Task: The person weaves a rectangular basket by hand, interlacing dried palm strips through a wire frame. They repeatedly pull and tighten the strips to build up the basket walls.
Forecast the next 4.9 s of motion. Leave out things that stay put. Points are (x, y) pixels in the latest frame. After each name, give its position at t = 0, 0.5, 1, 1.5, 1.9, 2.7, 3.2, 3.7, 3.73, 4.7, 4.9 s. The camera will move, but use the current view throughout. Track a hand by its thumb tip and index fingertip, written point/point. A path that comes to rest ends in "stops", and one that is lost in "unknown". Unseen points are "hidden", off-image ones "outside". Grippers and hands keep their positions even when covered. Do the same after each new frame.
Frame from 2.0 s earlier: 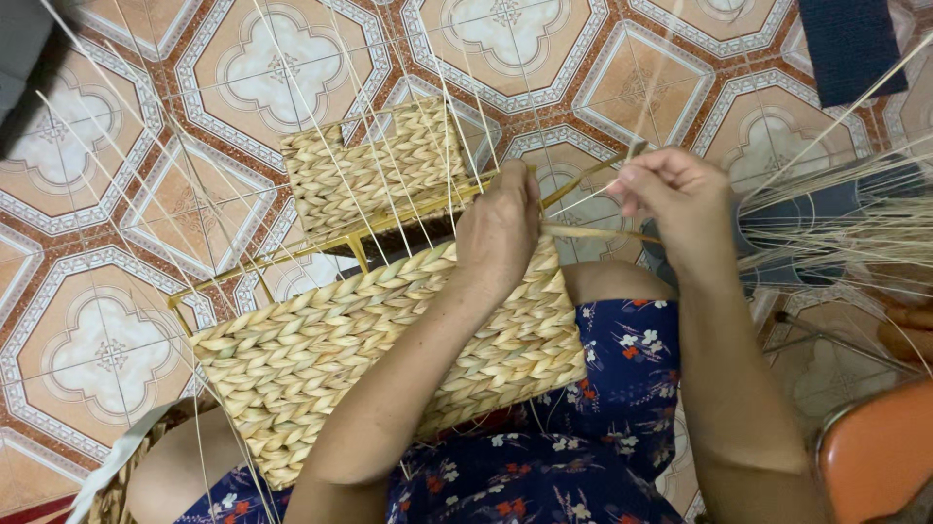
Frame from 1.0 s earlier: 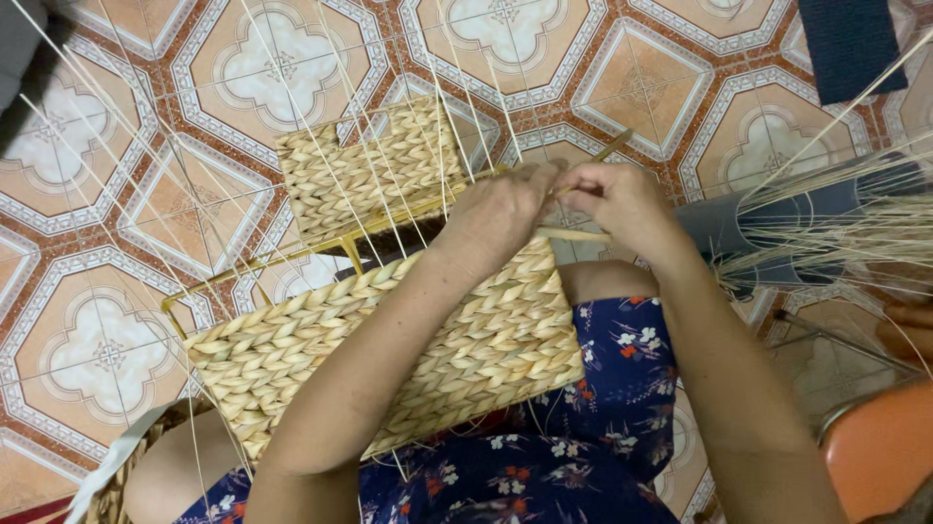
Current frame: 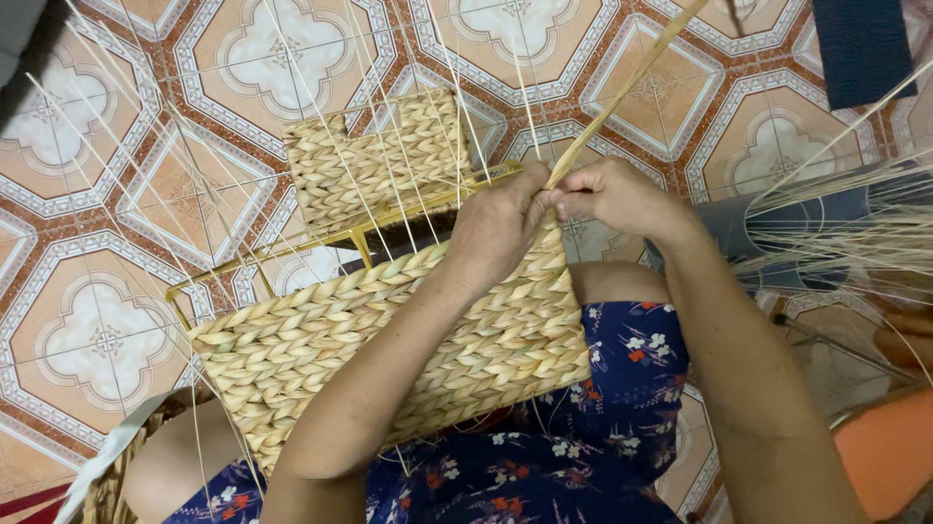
short brown palm strip: hidden hidden (518, 205) (519, 220) (536, 235) (532, 263) (531, 254) (529, 260) (529, 259) (469, 167) (483, 171)
long tan palm strip: (630, 83) (630, 134) (640, 84) (548, 61) (362, 132) (373, 119) (359, 132) (282, 218) (281, 218) (304, 238) (310, 247)
left hand: (560, 197)/(542, 187) (519, 197)/(511, 185) (540, 227)/(528, 240) (543, 238)/(529, 251) (548, 303)/(541, 311) (512, 219)/(502, 215) (510, 193)/(518, 188) (472, 236)/(453, 230) (488, 239)/(462, 231) (490, 200)/(494, 212) (489, 201)/(484, 200)
right hand: (555, 207)/(551, 206) (549, 216)/(535, 178) (567, 202)/(566, 156) (535, 198)/(531, 185) (531, 208)/(519, 195) (527, 197)/(521, 185) (521, 198)/(514, 189) (521, 190)/(523, 185) (519, 189)/(521, 183) (512, 196)/(507, 186) (516, 196)/(512, 188)

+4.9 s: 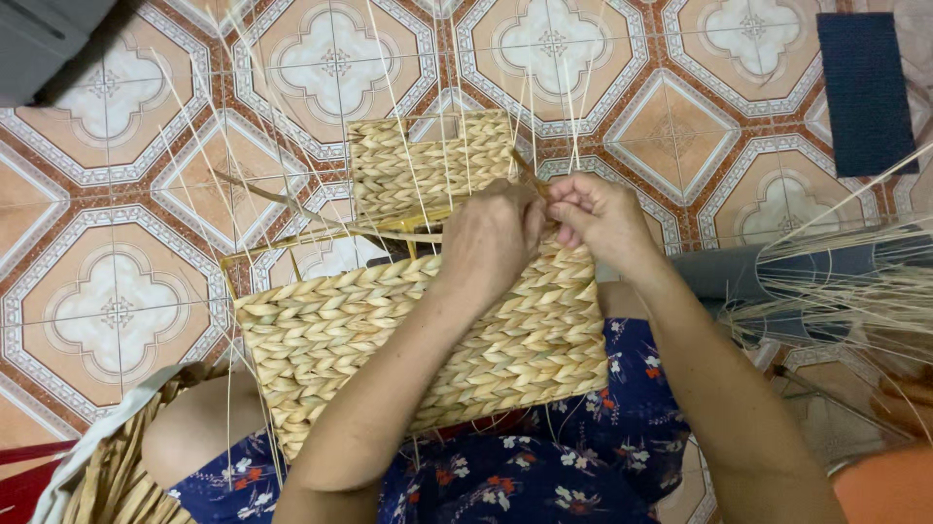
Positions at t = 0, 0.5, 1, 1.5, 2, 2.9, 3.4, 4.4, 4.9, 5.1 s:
woven rectangular basket on a wire frame: (420, 314) (420, 308) (420, 317) (450, 313) (478, 278) (452, 323) (427, 323) (422, 321) stops
short brown palm strip: (528, 172) (509, 183) hidden hidden hidden hidden hidden hidden hidden hidden
long tan palm strip: (350, 227) (365, 218) (370, 221) (458, 329) (458, 329) (458, 329) hidden hidden hidden (490, 241)
long pale palm strip: hidden hidden hidden hidden hidden (73, 509) (302, 364) (303, 356) (300, 396) (249, 414)
left hand: (534, 200)/(528, 199) (560, 225)/(551, 218) (483, 277)/(455, 256) (227, 478)/(219, 446) (101, 489)/(96, 486) (103, 366)/(117, 352) (536, 236)/(538, 217) (536, 239)/(533, 231) (509, 267)/(506, 248) (476, 248)/(471, 240)
right hand: (553, 200)/(550, 192) (554, 198)/(546, 194) (542, 207)/(548, 202) (617, 198)/(627, 168) (615, 233)/(617, 184) (601, 236)/(610, 199) (557, 210)/(552, 190) (565, 221)/(563, 216) (563, 197)/(561, 198) (524, 240)/(522, 222)

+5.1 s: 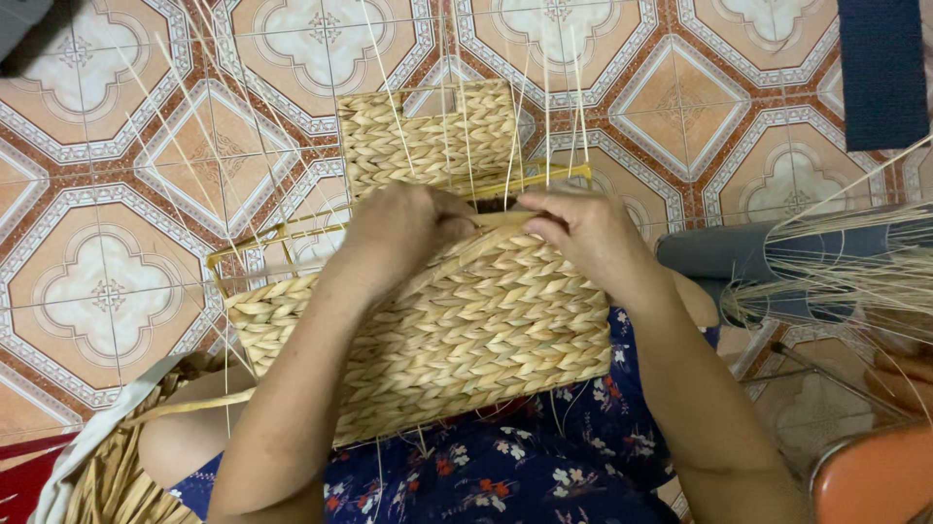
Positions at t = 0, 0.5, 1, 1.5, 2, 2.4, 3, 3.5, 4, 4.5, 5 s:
long tan palm strip: (488, 221) (351, 183) (480, 213) (345, 221) (301, 225) (349, 232) (246, 251) (336, 230) (354, 239) (371, 247) (450, 280)
long pale palm strip: (248, 396) (295, 388) (314, 381) (311, 383) (288, 253) (318, 218) (259, 131) (301, 170) (270, 231) (234, 346) (243, 343)
left hand: (476, 228)/(470, 220) (526, 200)/(530, 205) (482, 227)/(467, 184) (487, 264)/(479, 239) (466, 219)/(464, 203) (506, 211)/(505, 218) (367, 164)/(400, 129) (508, 213)/(498, 208) (465, 233)/(459, 219) (389, 325)/(355, 338) (434, 317)/(409, 275)
right hand: (524, 220)/(522, 202) (546, 198)/(543, 188) (525, 208)/(518, 200) (530, 201)/(529, 190) (503, 224)/(508, 210) (516, 208)/(525, 204) (504, 206)/(506, 196) (520, 199)/(524, 190) (510, 221)/(492, 209) (502, 202)/(506, 199) (516, 191)/(510, 179)

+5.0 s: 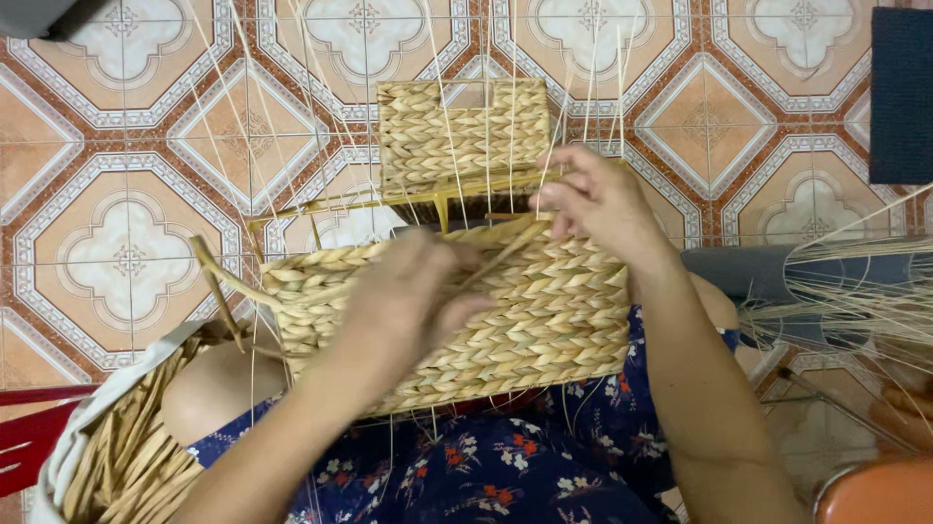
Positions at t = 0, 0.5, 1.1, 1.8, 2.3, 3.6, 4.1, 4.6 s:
long tan palm strip: (488, 265) (462, 211) (523, 120) (344, 179) (330, 170) (341, 212) (488, 307) (498, 227)
long pale palm strip: (284, 306) (265, 259) (319, 267) (314, 277) (310, 188) (417, 256) (489, 278) (335, 314)
left hand: (469, 300)/(450, 256) (446, 220)/(442, 200) (535, 214)/(530, 214) (480, 240)/(488, 219) (487, 222)/(473, 227) (411, 280)/(381, 274) (440, 356)/(442, 339) (468, 311)/(472, 242)
right hand: (554, 186)/(549, 174) (511, 224)/(510, 207) (538, 200)/(530, 197) (529, 196)/(525, 191) (503, 207)/(507, 203) (493, 209)/(503, 201) (496, 204)/(501, 192) (527, 182)/(519, 177)

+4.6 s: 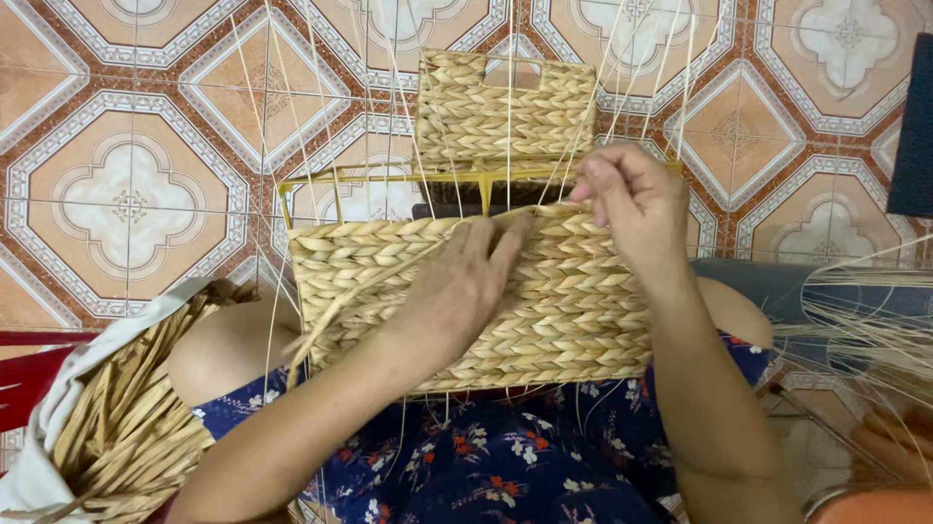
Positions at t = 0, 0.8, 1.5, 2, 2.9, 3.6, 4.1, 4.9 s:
long tan palm strip: (542, 215) (578, 75) (367, 249) (291, 221) (479, 223) (434, 353) (442, 343) (456, 328)
long pale palm strip: (372, 282) (342, 304) (384, 200) (410, 134) (294, 40) (433, 247) (442, 291) (625, 186)
left hand: (506, 295)/(520, 224) (527, 178)/(524, 179) (488, 261)/(502, 195) (468, 207)/(430, 187) (453, 253)/(451, 235) (488, 203)/(486, 193) (474, 190)/(472, 190) (455, 208)/(451, 231)
right hand: (578, 169)/(570, 163) (539, 191)/(535, 182) (529, 182)/(531, 180) (504, 195)/(510, 190) (515, 195)/(518, 187) (518, 223)/(507, 208) (517, 180)/(521, 168) (581, 178)/(592, 171)

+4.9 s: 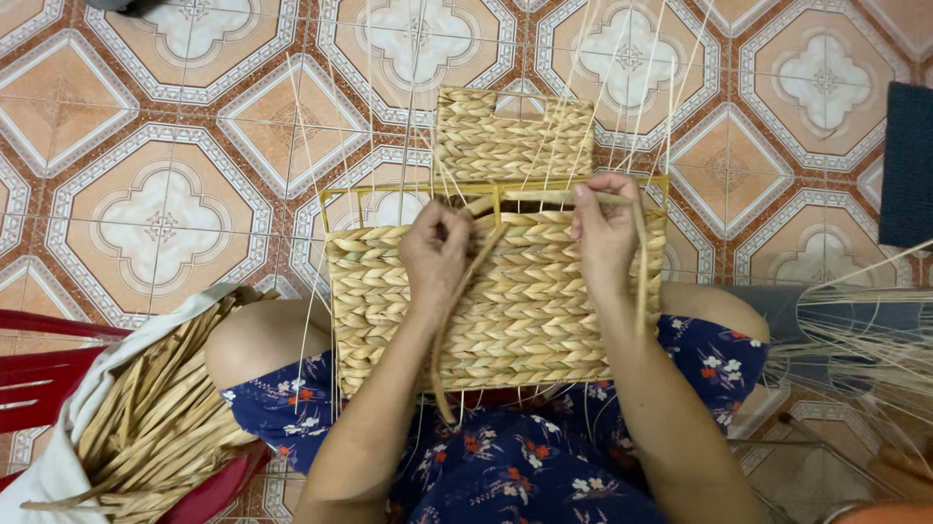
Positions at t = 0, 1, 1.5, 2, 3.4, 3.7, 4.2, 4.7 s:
long tan palm strip: (449, 313) (449, 313) (449, 313) (449, 313) (449, 313) (380, 314) (488, 160) (375, 223)
long pale palm strip: (612, 199) (587, 161) (413, 278) (359, 284) (426, 234) (483, 222) (474, 240) (467, 258)
left hand: (461, 212)/(456, 232) (428, 267)/(442, 270) (352, 297)/(366, 291) (352, 337)/(325, 303) (421, 305)/(413, 244) (475, 219)/(470, 220) (480, 211)/(470, 220) (441, 228)/(442, 212)
right hand: (573, 190)/(582, 184) (660, 235)/(675, 212) (676, 234)/(684, 210) (677, 241)/(691, 214) (632, 216)/(629, 195) (505, 220)/(495, 197) (501, 206)/(501, 203) (493, 220)/(490, 215)

